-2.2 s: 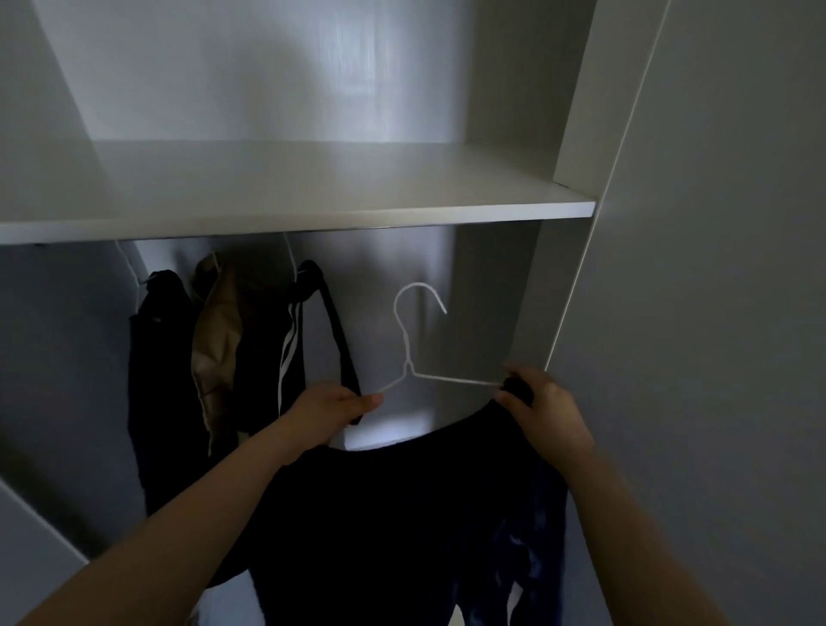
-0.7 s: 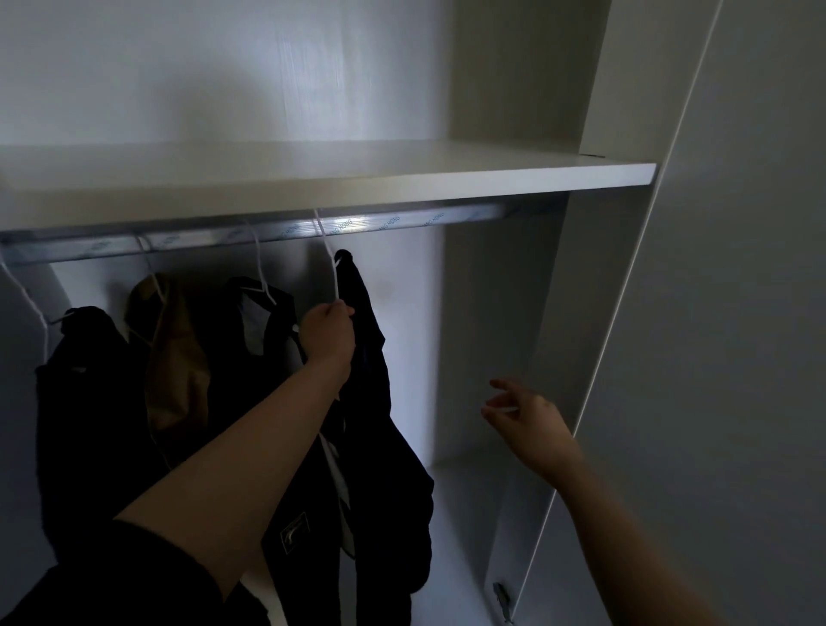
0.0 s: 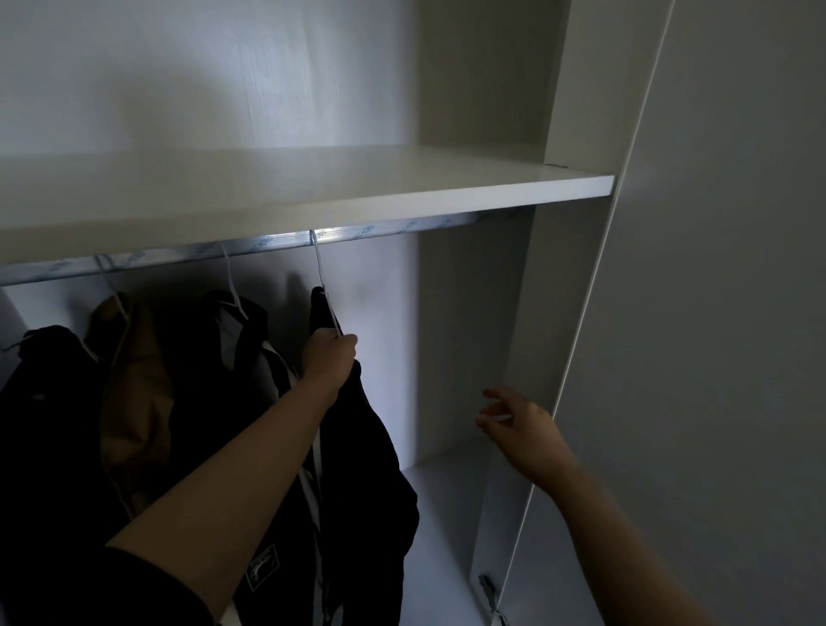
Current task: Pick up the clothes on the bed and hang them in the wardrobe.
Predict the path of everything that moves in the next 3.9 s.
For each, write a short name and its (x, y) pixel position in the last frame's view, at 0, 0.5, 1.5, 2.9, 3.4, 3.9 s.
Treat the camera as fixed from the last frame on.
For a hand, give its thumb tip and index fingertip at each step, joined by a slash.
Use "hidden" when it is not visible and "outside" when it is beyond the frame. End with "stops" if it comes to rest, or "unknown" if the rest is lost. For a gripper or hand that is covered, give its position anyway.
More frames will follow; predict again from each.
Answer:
black garment with white piping: (368, 478) (402, 477) (402, 477) hidden hidden hidden
left hand: (352, 343)/(354, 346) (396, 437)/(373, 414) outside unknown
right hand: (479, 416)/(480, 390) (528, 439)/(521, 414) unknown

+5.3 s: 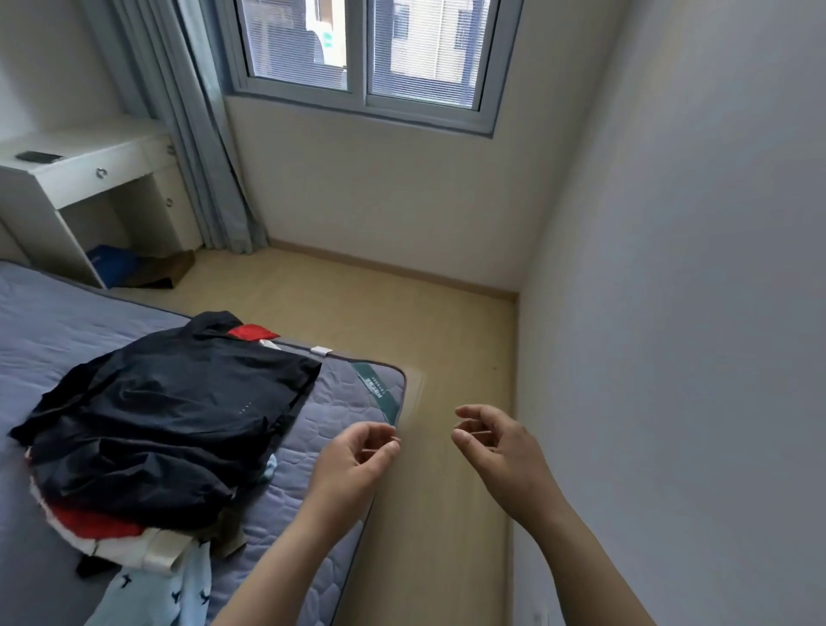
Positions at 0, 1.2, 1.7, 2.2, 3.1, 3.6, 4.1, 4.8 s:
left hand: (396, 446)/(398, 434) (410, 229)/(410, 227) (396, 199)/(395, 198) (341, 185)/(340, 182) (250, 173)/(246, 171) (179, 177)/(174, 174) (139, 190)/(133, 188) (125, 257)/(121, 257)
right hand: (453, 429)/(454, 409) (436, 215)/(433, 210) (408, 180)/(403, 177) (349, 170)/(343, 168) (243, 155)/(235, 157) (169, 159)/(160, 162) (111, 177)/(105, 181) (94, 258)/(98, 263)

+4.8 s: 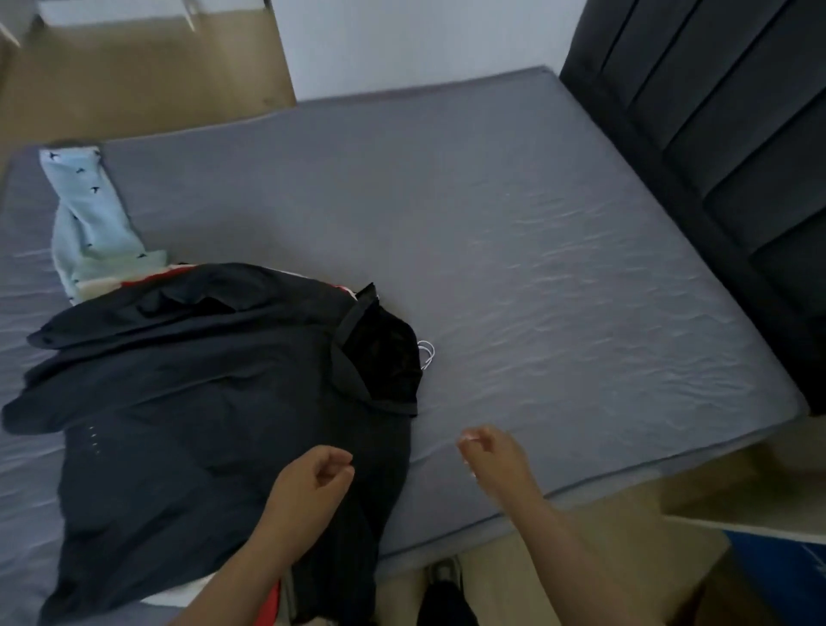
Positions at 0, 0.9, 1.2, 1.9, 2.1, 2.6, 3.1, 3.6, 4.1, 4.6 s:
dark navy hooded jacket: (213, 426) (250, 409) (248, 401) (298, 446) (315, 470) (325, 462) (330, 497) (283, 545) (310, 506) (323, 494)
left hand: (351, 470)/(355, 462) (347, 414)/(351, 409) (339, 389)/(344, 384) (375, 369)/(364, 346) (373, 405)/(362, 411) (408, 363)/(399, 344) (383, 398)/(353, 412) (277, 437)/(252, 476) (317, 394)/(300, 417) (326, 392)/(304, 414)
right hand: (463, 442)/(462, 446) (395, 395)/(400, 399) (392, 388)/(393, 386) (464, 400)/(451, 391) (473, 399)/(457, 385) (469, 404)/(454, 390) (451, 405)/(448, 382) (413, 407)/(415, 394) (393, 361)/(386, 366) (379, 340)/(376, 346)

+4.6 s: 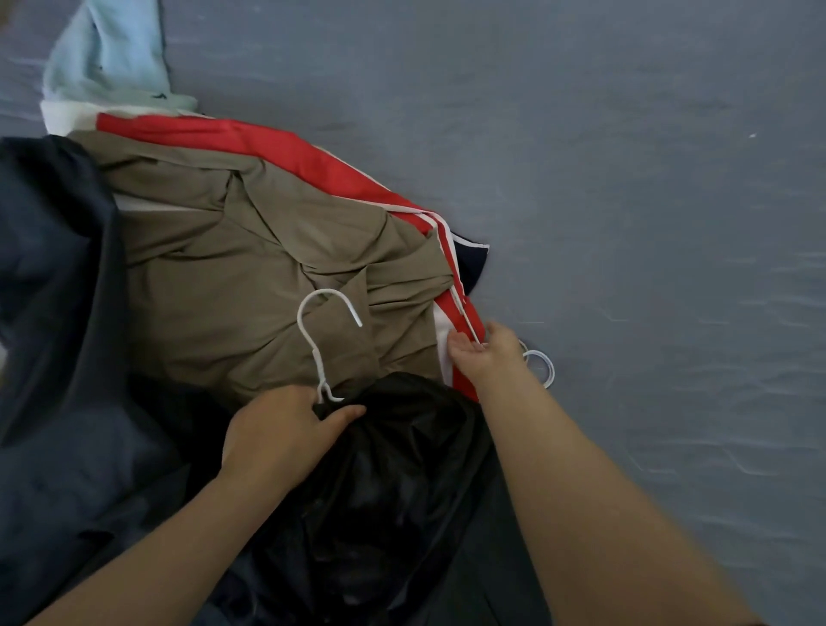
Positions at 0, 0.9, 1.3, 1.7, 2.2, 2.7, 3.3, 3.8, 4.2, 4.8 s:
dark navy hooded jacket: (316, 542) outside hidden hidden hidden hidden hidden hidden hidden hidden
khaki garment: (265, 278) (167, 215) hidden hidden hidden hidden hidden hidden hidden hidden
left hand: (363, 398)/(312, 427) (154, 442)/(4, 491) unknown
right hand: (481, 323)/(468, 330) (446, 208)/(418, 188) unknown

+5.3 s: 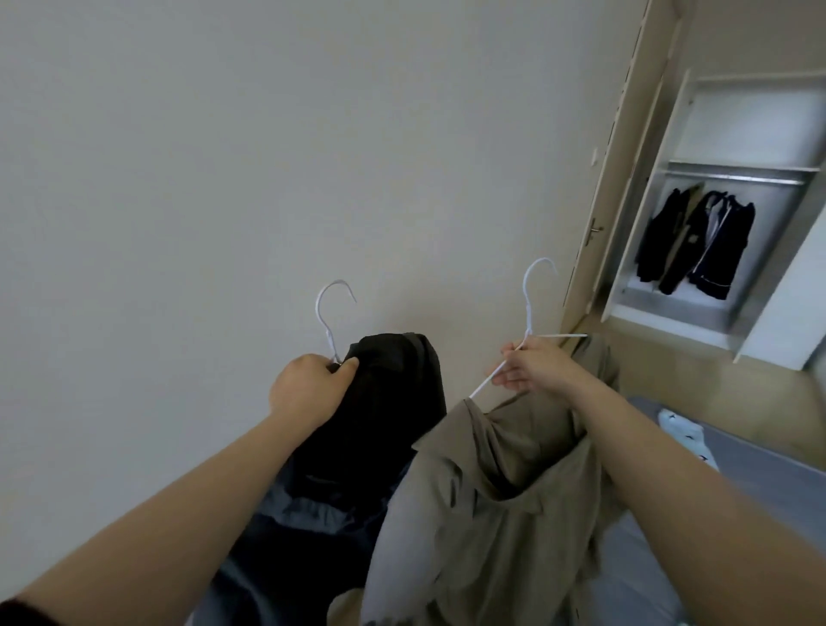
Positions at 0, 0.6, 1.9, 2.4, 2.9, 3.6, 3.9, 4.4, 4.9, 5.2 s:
dark navy hooded jacket: (336, 497) (404, 391) (559, 276) (592, 256) (608, 240) (647, 227) (659, 220) (682, 215) (703, 211) (713, 208)
khaki garment: (503, 516) (489, 413) (622, 295) (650, 270) (657, 251) (691, 237) (700, 231) (722, 226) (742, 221) (748, 215)
left hand: (350, 355)/(328, 392) (443, 308)/(423, 323) (587, 236)/(575, 247) (613, 221)/(603, 230) (631, 211)/(622, 218) (663, 202)/(652, 207) (674, 198)/(664, 202) (700, 195)/(690, 200) (720, 193)/(709, 197) (732, 193)/(721, 196)
right hand: (508, 358)/(507, 355) (542, 328)/(534, 320) (663, 243)/(652, 242) (681, 224)/(671, 228) (689, 215)/(681, 214) (716, 206)/(709, 209) (726, 202)/(719, 202) (752, 199)/(745, 198) (768, 196)/(761, 195) (777, 194)/(768, 192)

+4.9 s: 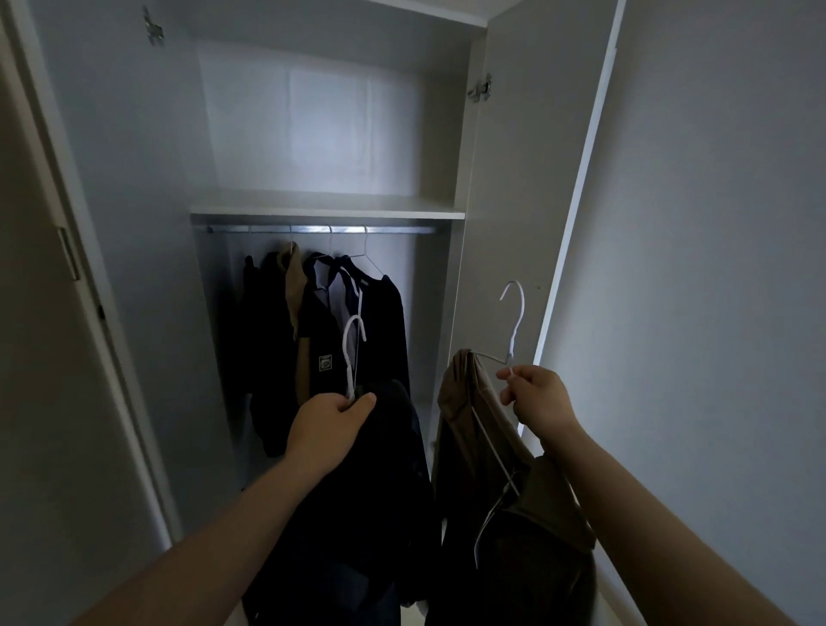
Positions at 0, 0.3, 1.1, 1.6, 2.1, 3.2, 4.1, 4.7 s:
dark navy hooded jacket: (355, 516) (363, 419) (407, 335) (406, 321) (407, 320) (381, 330) (391, 306) (390, 307)
khaki garment: (506, 523) (471, 429) (468, 341) (457, 331) (454, 326) (427, 332) (437, 318) (434, 316)
left hand: (371, 390)/(341, 426) (385, 339)/(363, 360) (420, 292)/(406, 301) (419, 279)/(407, 287) (411, 282)/(408, 289) (381, 291)/(378, 297) (392, 250)/(391, 260) (391, 256)/(389, 261)
right hand: (517, 379)/(497, 379) (492, 331)/(475, 331) (473, 286)/(465, 291) (459, 280)/(454, 287) (454, 280)/(448, 286) (428, 285)/(422, 289) (430, 271)/(425, 275) (426, 273)/(423, 277)

